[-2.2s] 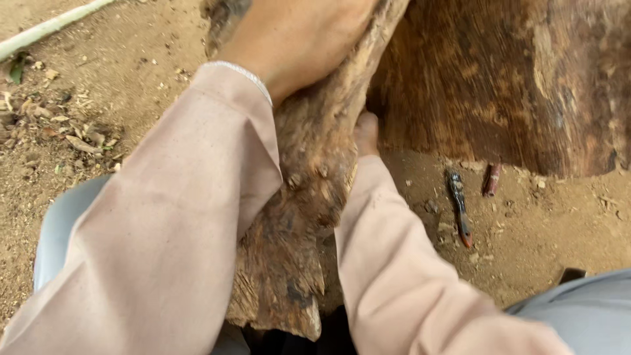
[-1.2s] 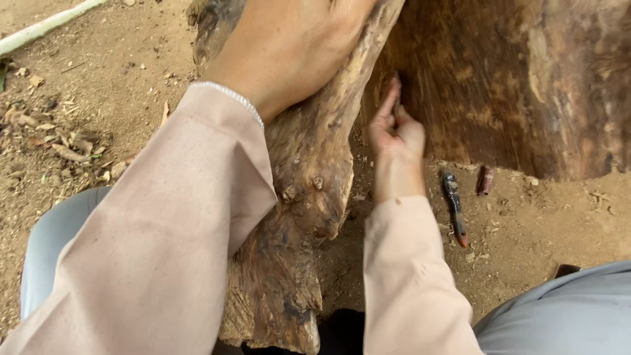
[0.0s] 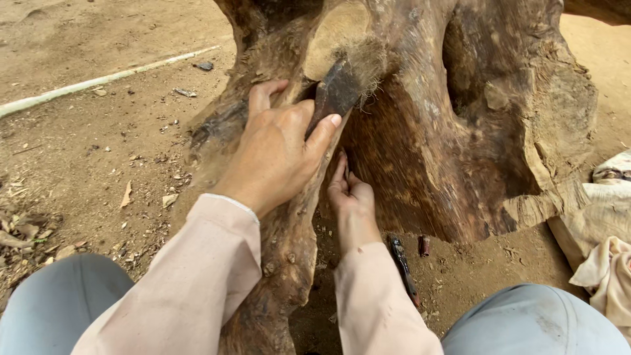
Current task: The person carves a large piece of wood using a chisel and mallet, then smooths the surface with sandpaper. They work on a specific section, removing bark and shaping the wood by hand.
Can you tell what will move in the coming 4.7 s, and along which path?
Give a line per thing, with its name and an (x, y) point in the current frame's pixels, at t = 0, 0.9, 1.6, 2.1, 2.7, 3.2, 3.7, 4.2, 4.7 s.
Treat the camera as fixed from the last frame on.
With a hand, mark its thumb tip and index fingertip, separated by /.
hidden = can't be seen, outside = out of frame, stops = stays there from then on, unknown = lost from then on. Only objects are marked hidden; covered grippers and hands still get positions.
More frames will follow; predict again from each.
dark paintbrush with red-tipped handle: (335, 96) (336, 101) (334, 102) (328, 107) (331, 101) stops
reddish-brown sandpaper disc: (346, 166) (339, 193) hidden hidden hidden hidden hidden hidden hidden
left hand: (333, 118)/(314, 142) (333, 123)/(315, 139) (334, 125)/(320, 132) (332, 127)/(317, 122) (332, 125)/(316, 132) (334, 124)/(322, 126) (331, 126)/(317, 129) (333, 124)/(317, 132) (334, 123)/(325, 129)
right hand: (345, 172)/(337, 156) (340, 194)/(335, 183) (332, 150)/(321, 144) (316, 118)/(302, 109) (318, 112)/(298, 103) (323, 111)/(299, 102) (323, 112)/(300, 104) (329, 120)/(308, 109) (331, 125)/(308, 112)

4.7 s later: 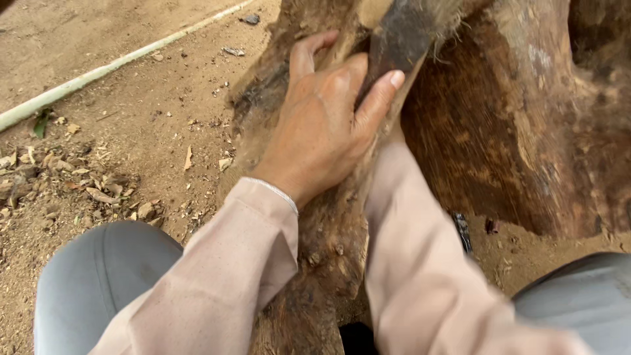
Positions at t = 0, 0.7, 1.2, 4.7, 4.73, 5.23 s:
dark paintbrush with red-tipped handle: (398, 41) (397, 48) (395, 51) (355, 62) (356, 59) (375, 45)
reddish-brown sandpaper disc: hidden hidden hidden (391, 88) (395, 84) (418, 76)
left hand: (396, 77)/(384, 85) (395, 81)/(377, 91) (396, 83)/(375, 86) (381, 66)/(377, 40) (381, 66)/(377, 40) (380, 75)/(354, 80)
right hand: (390, 79)/(361, 64) (377, 73)/(357, 61) (377, 89)/(364, 78) (398, 97)/(389, 81) (400, 95)/(389, 79) (414, 86)/(409, 59)

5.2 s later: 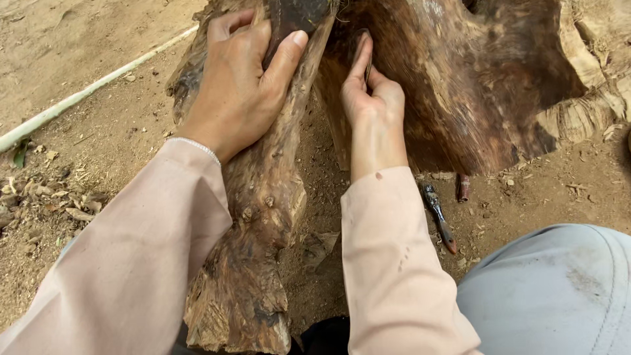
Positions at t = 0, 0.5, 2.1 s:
dark paintbrush with red-tipped handle: (293, 14) (292, 13) (325, 73)
reddish-brown sandpaper disc: (365, 54) (345, 78) hidden
left hand: (299, 39)/(286, 53) (301, 37)/(290, 48) outside/(355, 28)
right hand: (362, 64)/(354, 39) (359, 84)/(347, 81) outside/(353, 10)

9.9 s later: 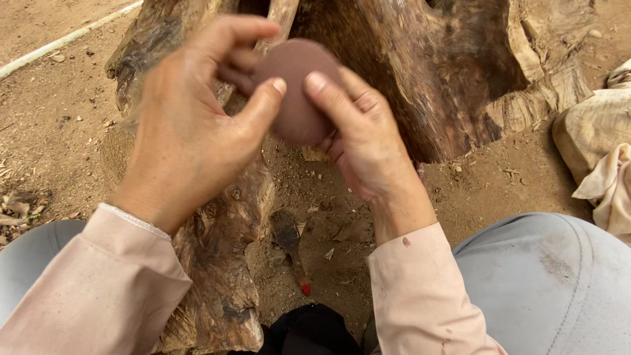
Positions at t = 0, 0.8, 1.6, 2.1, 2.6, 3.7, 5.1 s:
reddish-brown sandpaper disc: (299, 92) (286, 103) (272, 73) (264, 57) hidden hidden hidden
left hand: (271, 83)/(271, 30) (205, 48)/(197, 31) (222, 70)/(211, 56) (226, 60)/(208, 44) (225, 57)/(210, 47) (221, 53)/(209, 44) (218, 44)/(206, 36)
right hand: (331, 88)/(313, 74) (267, 78)/(276, 52) (274, 91)/(274, 86) (279, 74)/(276, 85) (280, 94)/(284, 104) (280, 84)/(279, 95) (282, 70)/(285, 87)

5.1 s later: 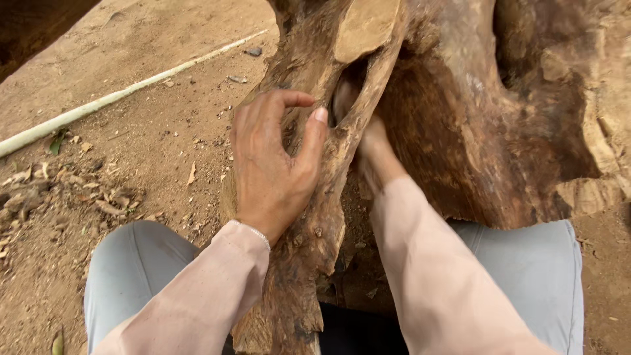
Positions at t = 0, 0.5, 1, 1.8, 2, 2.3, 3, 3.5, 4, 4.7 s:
left hand: (320, 115)/(309, 105) (316, 110)/(308, 100) (320, 112)/(311, 103) (311, 108)/(301, 103) (311, 103)/(304, 99) (314, 100)/(306, 96) (319, 98)/(311, 98) (323, 101)/(315, 103) (319, 104)/(312, 106) (313, 109)/(310, 119)
right hand: (354, 120)/(352, 133) (350, 136)/(352, 147) (348, 124)/(338, 136) (353, 76)/(338, 77) (360, 108)/(348, 112) (353, 86)/(339, 90) (353, 113)/(342, 118) (359, 110)/(346, 110) (357, 126)/(353, 123) (358, 168)/(364, 149)

